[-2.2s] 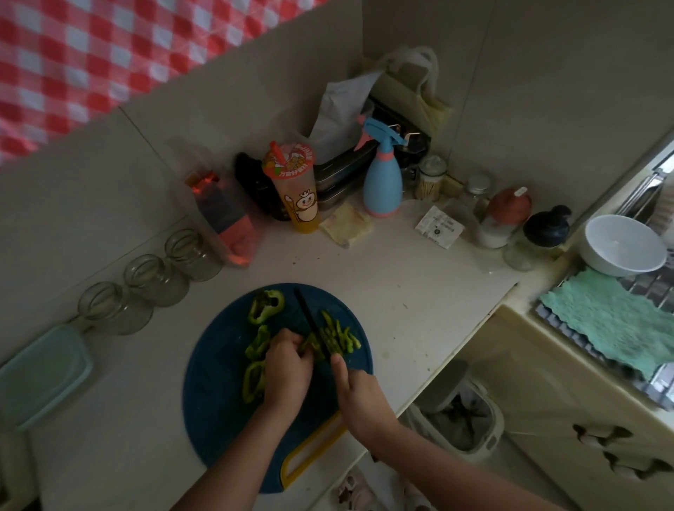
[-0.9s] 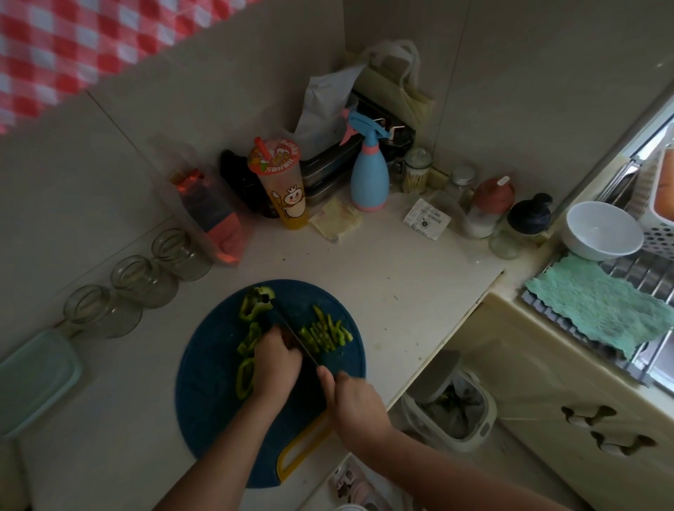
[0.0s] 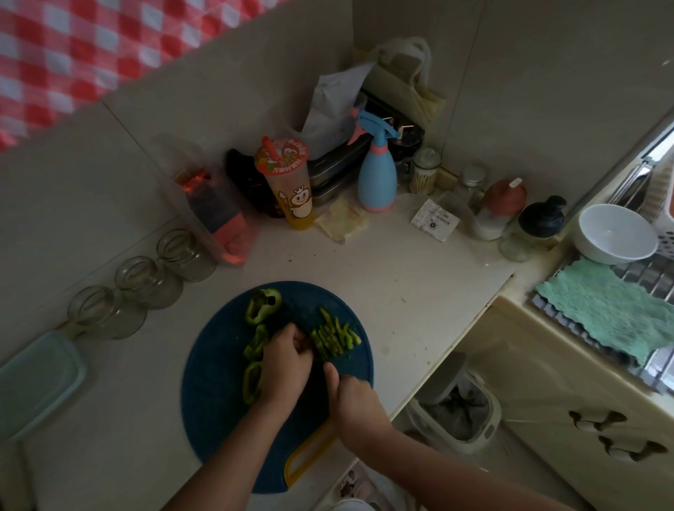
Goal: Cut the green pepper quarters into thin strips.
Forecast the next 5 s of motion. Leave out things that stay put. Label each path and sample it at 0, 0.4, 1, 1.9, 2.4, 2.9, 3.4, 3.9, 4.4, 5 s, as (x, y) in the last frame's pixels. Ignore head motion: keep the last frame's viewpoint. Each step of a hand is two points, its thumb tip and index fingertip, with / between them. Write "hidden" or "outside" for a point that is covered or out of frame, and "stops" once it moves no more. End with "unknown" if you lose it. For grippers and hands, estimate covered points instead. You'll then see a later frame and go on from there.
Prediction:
black kitchen knife: (315, 346) (307, 327) (321, 348) (315, 356) (310, 349) (319, 340) (313, 330) (319, 343) (318, 361) (315, 358)
left hand: (310, 346)/(310, 342) (313, 347)/(311, 352) (305, 345)/(301, 339) (299, 350)/(307, 348) (293, 345)/(304, 345) (306, 343)/(305, 341) (310, 349)/(306, 348) (305, 344)/(306, 351) (299, 348)/(309, 355) (294, 348)/(303, 349)
right hand: (324, 362)/(331, 398) (314, 336)/(314, 373) (326, 357)/(340, 398) (324, 371)/(338, 408) (319, 369)/(331, 404) (333, 365)/(336, 364) (318, 339)/(318, 380) (332, 357)/(345, 401) (324, 369)/(336, 414) (322, 373)/(333, 410)

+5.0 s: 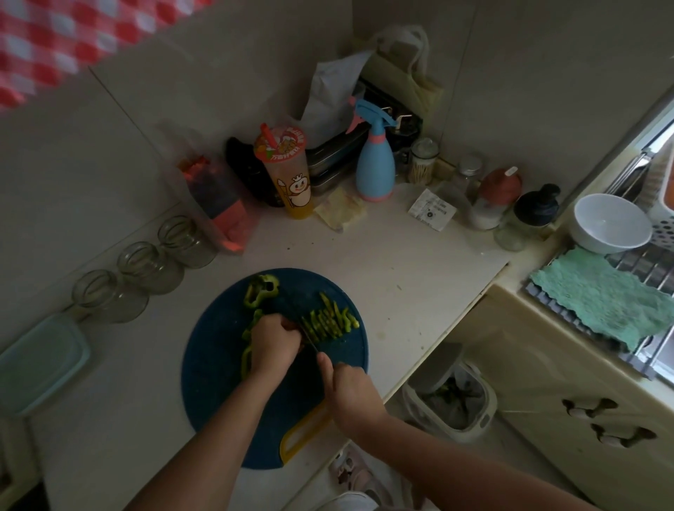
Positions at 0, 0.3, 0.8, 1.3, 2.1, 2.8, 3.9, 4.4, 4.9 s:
black kitchen knife: (311, 340) (311, 338) (303, 326) (309, 323) (307, 341) (302, 338) (304, 319) (307, 328) (301, 325)
right hand: (317, 354)/(327, 390) (316, 349)/(325, 390) (309, 335)/(310, 374) (317, 338)/(326, 380) (313, 350)/(317, 391) (308, 347)/(308, 375) (311, 329)/(315, 371) (314, 337)/(320, 380) (311, 335)/(308, 371)

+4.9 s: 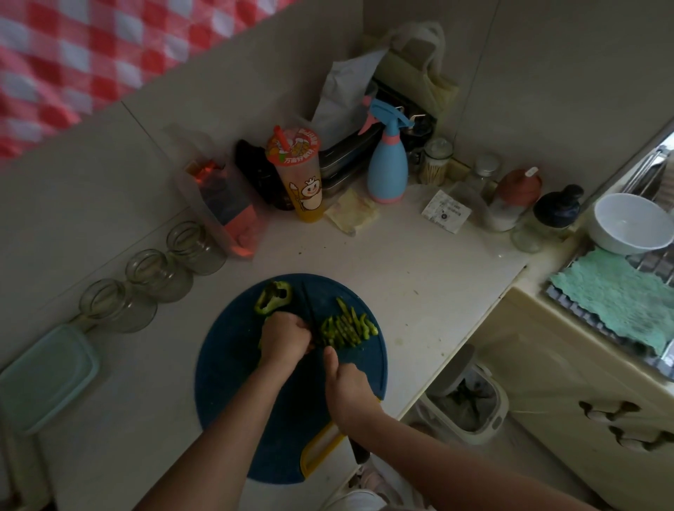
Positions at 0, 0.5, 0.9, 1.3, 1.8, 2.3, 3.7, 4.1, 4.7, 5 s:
black kitchen knife: (319, 334) (323, 326) (323, 330) (321, 325) (333, 315) (336, 331) (346, 356) (336, 367) (336, 373) (332, 370)
green pepper quarter: (267, 329) (267, 329) (267, 329) (267, 329) (278, 331) (270, 328) (286, 353) (307, 356) stops
left hand: (303, 333)/(315, 339) (308, 332)/(316, 333) (314, 339)/(318, 338) (314, 338)/(316, 345) (282, 318)/(286, 309) (285, 334)/(260, 327) (305, 367)/(283, 349) (321, 366)/(301, 351) (321, 363)/(307, 366) (317, 366)/(303, 366)
right hand: (330, 344)/(329, 382) (332, 337)/(331, 376) (332, 344)/(330, 377) (330, 329)/(326, 368) (345, 309)/(349, 354) (349, 336)/(364, 379) (357, 367)/(368, 413) (348, 382)/(373, 421) (349, 384)/(370, 423) (343, 388)/(360, 408)

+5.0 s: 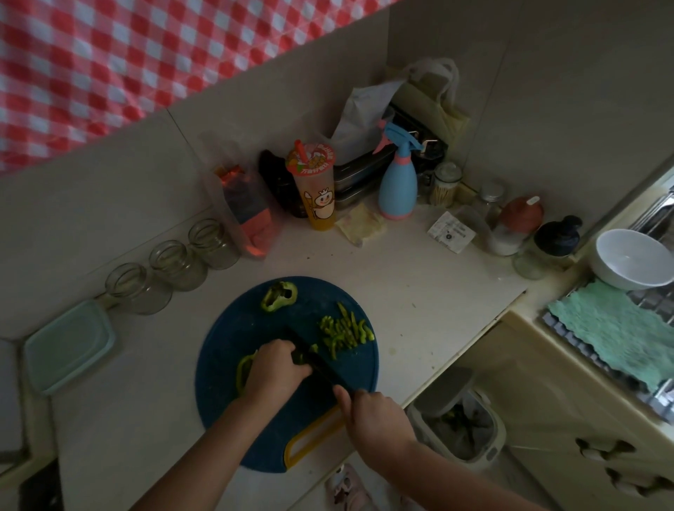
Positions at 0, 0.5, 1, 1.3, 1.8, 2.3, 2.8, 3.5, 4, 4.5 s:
black kitchen knife: (323, 368) (323, 361) (316, 371) (314, 371) (313, 368) (314, 368) (311, 363) (318, 368) (314, 365) (311, 350)
green pepper quarter: (300, 357) (302, 358) (299, 361) (298, 364) (297, 363) (297, 363) (301, 366) (299, 362) (294, 360) (299, 372)
left hand: (310, 363)/(298, 362) (318, 361)/(308, 352) (310, 367)/(298, 362) (311, 369)/(294, 359) (310, 366)/(295, 365) (311, 365)/(300, 368) (316, 367)/(302, 361) (312, 365)/(296, 354) (310, 366)/(301, 365) (319, 378)/(306, 351)
right hand: (332, 385)/(346, 408) (332, 376)/(347, 416) (327, 383)/(346, 423) (326, 386)/(345, 424) (324, 386)/(340, 421) (327, 381)/(345, 420) (321, 373)/(334, 413) (328, 380)/(353, 419) (324, 375)/(344, 417) (322, 359)/(335, 399)

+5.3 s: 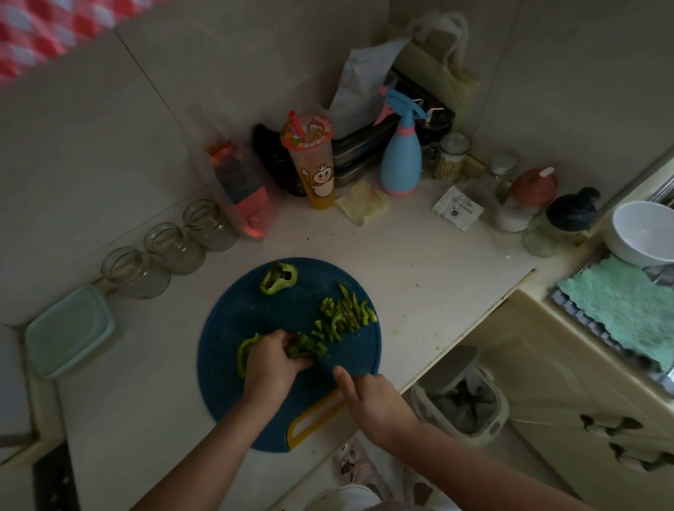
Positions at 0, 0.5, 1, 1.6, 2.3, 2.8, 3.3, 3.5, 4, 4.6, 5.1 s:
black kitchen knife: (321, 355) (316, 354) (311, 342) (320, 338) (314, 361) (316, 349) (307, 344) (308, 346) (308, 351) (304, 349) (314, 349)
green pepper quarter: (299, 348) (297, 349) (298, 348) (295, 348) (292, 348) (294, 346) (291, 348) (296, 356) (300, 356) (305, 362) (307, 357)
right hand: (333, 367)/(359, 407) (328, 368)/(352, 407) (327, 352)/(349, 389) (333, 353)/(351, 394) (324, 370)/(349, 410) (332, 354)/(350, 394) (340, 360)/(347, 352) (329, 353)/(340, 378) (324, 363)/(339, 403) (314, 358)/(328, 397) (334, 367)/(339, 381)

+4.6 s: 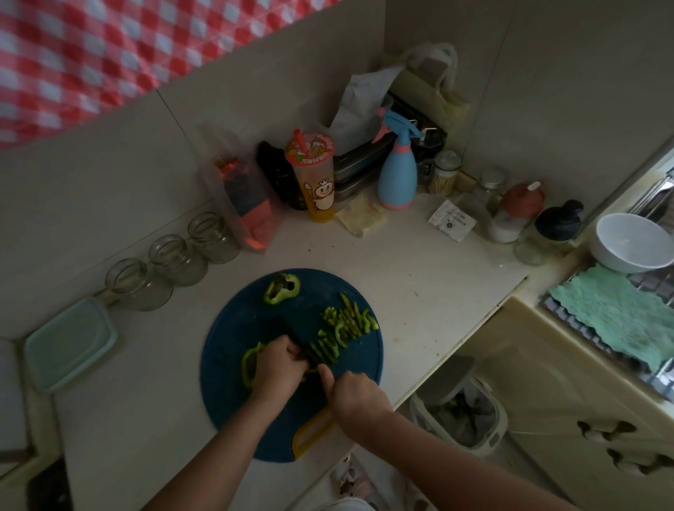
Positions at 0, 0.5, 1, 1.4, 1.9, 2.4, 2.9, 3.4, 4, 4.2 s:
black kitchen knife: (309, 356) (318, 357) (320, 361) (326, 347) (322, 370) (321, 369) (317, 358) (307, 348) (324, 345) (317, 355)
green pepper quarter: (309, 370) (311, 365) (317, 378) (305, 359) (303, 357) (303, 359) (305, 364) (305, 369) (303, 353) (305, 353)
left hand: (308, 360)/(303, 356) (308, 359)/(303, 354) (318, 368)/(311, 362) (307, 351)/(297, 348) (301, 357)/(296, 353) (297, 360)/(296, 353) (303, 356)/(296, 350) (302, 355)/(296, 352) (300, 346)/(294, 343) (300, 348)/(294, 346)
right hand: (319, 365)/(333, 403) (339, 373)/(343, 389) (340, 377)/(351, 401) (342, 363)/(362, 400) (332, 379)/(356, 417) (331, 379)/(353, 416) (329, 369)/(352, 410) (318, 357)/(321, 391) (336, 363)/(355, 400) (327, 370)/(352, 414)

